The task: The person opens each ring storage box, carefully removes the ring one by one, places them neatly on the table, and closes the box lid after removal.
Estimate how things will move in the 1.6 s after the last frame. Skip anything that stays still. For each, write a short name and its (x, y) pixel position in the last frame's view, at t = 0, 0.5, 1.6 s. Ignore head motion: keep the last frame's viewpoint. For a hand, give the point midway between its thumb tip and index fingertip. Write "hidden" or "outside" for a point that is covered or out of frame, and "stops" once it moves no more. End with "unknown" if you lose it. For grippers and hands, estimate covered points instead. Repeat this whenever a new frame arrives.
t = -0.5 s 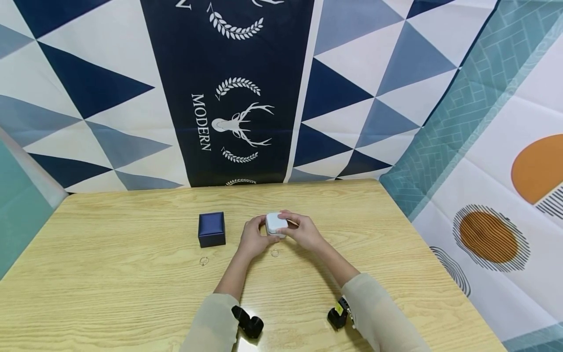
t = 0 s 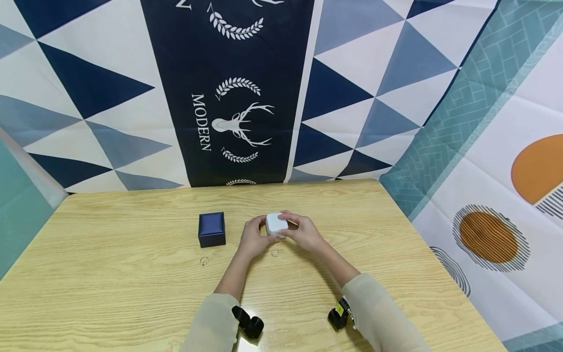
right hand: (287, 225) (287, 225) (300, 216)

